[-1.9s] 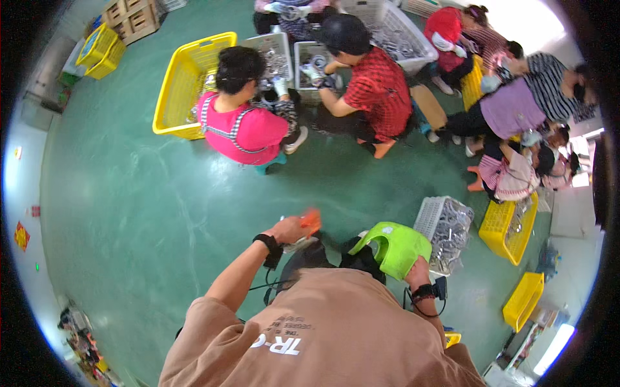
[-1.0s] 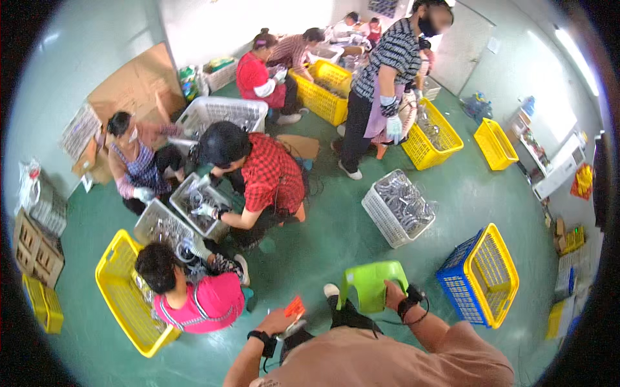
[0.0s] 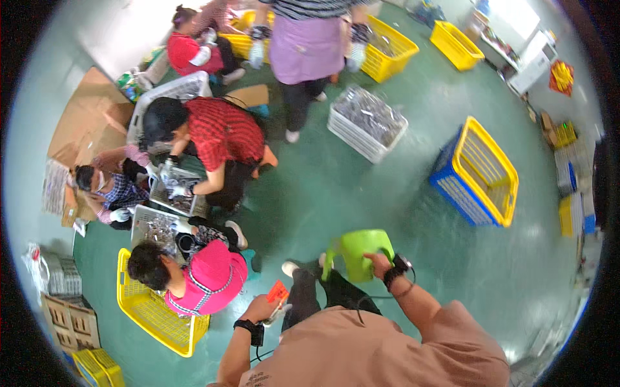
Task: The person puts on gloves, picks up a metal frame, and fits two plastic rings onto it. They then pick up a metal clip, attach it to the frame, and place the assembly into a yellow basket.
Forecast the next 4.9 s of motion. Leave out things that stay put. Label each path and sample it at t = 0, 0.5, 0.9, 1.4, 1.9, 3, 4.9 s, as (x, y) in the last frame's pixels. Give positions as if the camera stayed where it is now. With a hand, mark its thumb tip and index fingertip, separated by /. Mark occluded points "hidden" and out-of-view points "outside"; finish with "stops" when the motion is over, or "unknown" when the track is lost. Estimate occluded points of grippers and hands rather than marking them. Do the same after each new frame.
green plastic stool: (362, 252) (351, 256) (314, 297) (291, 271) (322, 308) (314, 328) (166, 384)
red printed card: (278, 292) (276, 317) (262, 356) (265, 368) (269, 364) outside outside
striped work glove: (279, 312) (273, 335) (262, 371) (267, 380) (269, 377) outside outside
left hand: (283, 300)/(276, 305) (274, 326)/(270, 329) (265, 361)/(263, 362) (270, 372)/(267, 373) (272, 369)/(270, 369) outside outside
right hand: (371, 265)/(363, 254) (344, 266)/(342, 261) (317, 296)/(318, 295) (295, 283)/(296, 278) (329, 311)/(332, 304) (320, 329)/(326, 325) (163, 383)/(167, 386)

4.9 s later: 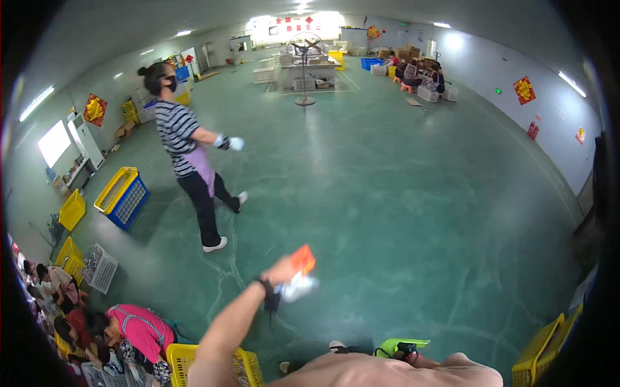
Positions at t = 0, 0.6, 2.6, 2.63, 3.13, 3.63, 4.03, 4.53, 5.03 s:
red printed card: (302, 259) outside hidden hidden hidden hidden hidden hidden outside
striped work glove: (298, 287) outside hidden hidden hidden hidden hidden hidden hidden
left hand: (306, 261)/(306, 256) outside unknown
right hand: (398, 350)/(404, 343) (388, 325)/(394, 318) unknown

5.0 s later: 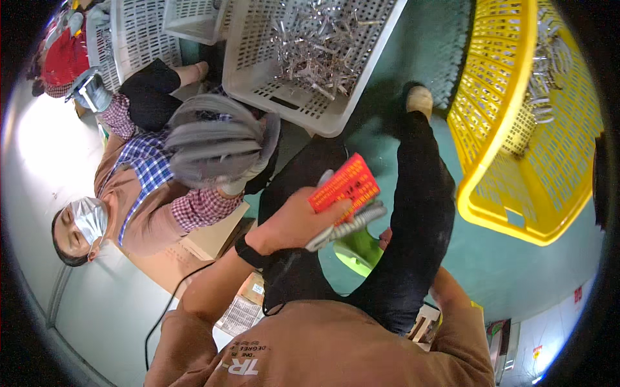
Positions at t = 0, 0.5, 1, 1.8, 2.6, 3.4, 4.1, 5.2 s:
green plastic stool: (358, 250) (381, 180) (370, 220) hidden hidden hidden hidden hidden
red printed card: (345, 189) (322, 167) (339, 91) (366, 141) (425, 170) (460, 155) (467, 187) (467, 187)
striped work glove: (347, 225) (348, 183) (360, 201) (350, 242) (317, 230) (319, 198) (348, 159) (432, 250)
striped work glove: hidden hidden (379, 178) (365, 242) (338, 209) (350, 203) (364, 196) (366, 232)
left hand: (346, 201)/(346, 206) (343, 167)/(347, 169) (346, 177)/(355, 178) (348, 239)/(360, 226) (305, 223)/(311, 209) (294, 170)/(302, 184) (323, 177)/(329, 154) (349, 178)/(371, 164)
right hand: (373, 144)/(378, 144) (421, 90)/(424, 90) (451, 196)/(450, 190) (350, 247)/(344, 220) (430, 196)/(432, 181) (480, 179)/(483, 174) (451, 189)/(452, 163) (323, 259)/(314, 264)

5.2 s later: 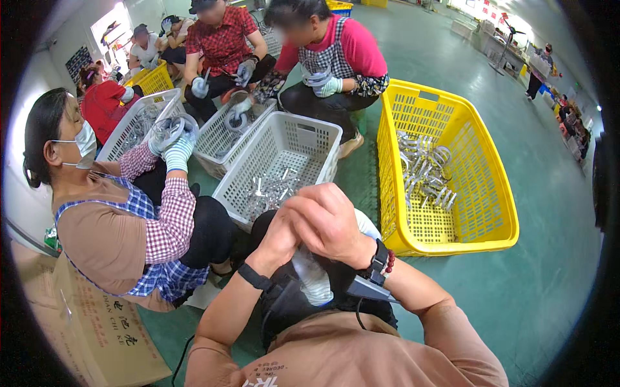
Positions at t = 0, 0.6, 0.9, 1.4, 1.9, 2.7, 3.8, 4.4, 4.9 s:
striped work glove: (366, 226) (327, 169) (312, 154) (306, 157) (312, 124) (303, 98) (308, 150) (310, 184) (314, 164)
left hand: (302, 204)/(314, 200) (323, 167)/(312, 177) (340, 191)/(330, 197) (306, 180)/(297, 180) (377, 230)/(381, 202) (360, 221)/(356, 207) (317, 173)/(298, 166) (305, 218)/(299, 217) (322, 202)/(315, 207)
right hand: (292, 218)/(290, 203) (332, 185)/(328, 176) (338, 155)/(326, 143) (308, 175)/(294, 157) (313, 125)/(312, 123) (332, 94)/(321, 88) (315, 182)/(306, 175) (315, 207)/(297, 192) (315, 166)/(303, 158)

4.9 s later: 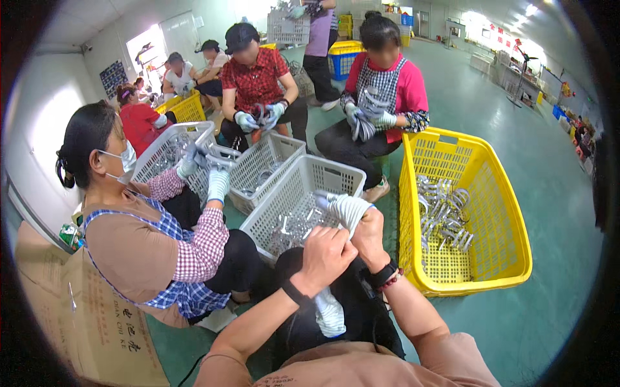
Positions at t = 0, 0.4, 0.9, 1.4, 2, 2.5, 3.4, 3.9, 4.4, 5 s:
striped work glove: (344, 208) (331, 209) (328, 196) (326, 185) (326, 200) (344, 196) (346, 203) (339, 201) (349, 203) (358, 208)
left hand: (348, 242)/(342, 246) (330, 241)/(323, 245) (332, 233)/(325, 234) (329, 226)/(320, 227) (329, 236)/(320, 237) (359, 237)/(351, 236) (362, 230)/(344, 229) (351, 238)/(344, 238) (356, 241)/(349, 241) (356, 222)/(349, 216)
right hand: (344, 210)/(335, 202) (323, 215)/(312, 194) (320, 199)/(308, 183) (318, 176)/(304, 171) (311, 184)/(301, 182) (334, 203)/(331, 183) (350, 194)/(338, 178) (329, 185)/(320, 177) (330, 186)/(326, 183) (337, 221)/(334, 208)

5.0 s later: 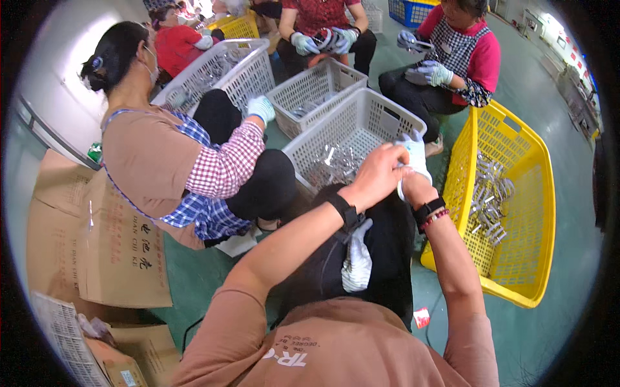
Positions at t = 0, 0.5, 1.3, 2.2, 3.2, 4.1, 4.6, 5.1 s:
striped work glove: (414, 157) (396, 175) (367, 168) (394, 179) (433, 211) (390, 159) (384, 179) (377, 167)
striped work glove: (356, 259) (356, 259) (356, 259) (356, 259) (390, 200) (364, 160) (359, 150) (362, 116)
left hand: (410, 172)/(404, 163) (389, 184)/(389, 183) (399, 196)/(405, 193) (347, 253)/(360, 238) (388, 188)/(378, 174) (353, 169)/(360, 166) (355, 157)/(355, 162) (360, 127)/(367, 112)
right hand: (387, 165)/(386, 150) (371, 187)/(368, 168) (380, 171)/(384, 172) (371, 173)/(370, 164) (408, 188)/(405, 185) (369, 164)/(375, 162) (361, 168)/(370, 175) (349, 151)/(361, 165)

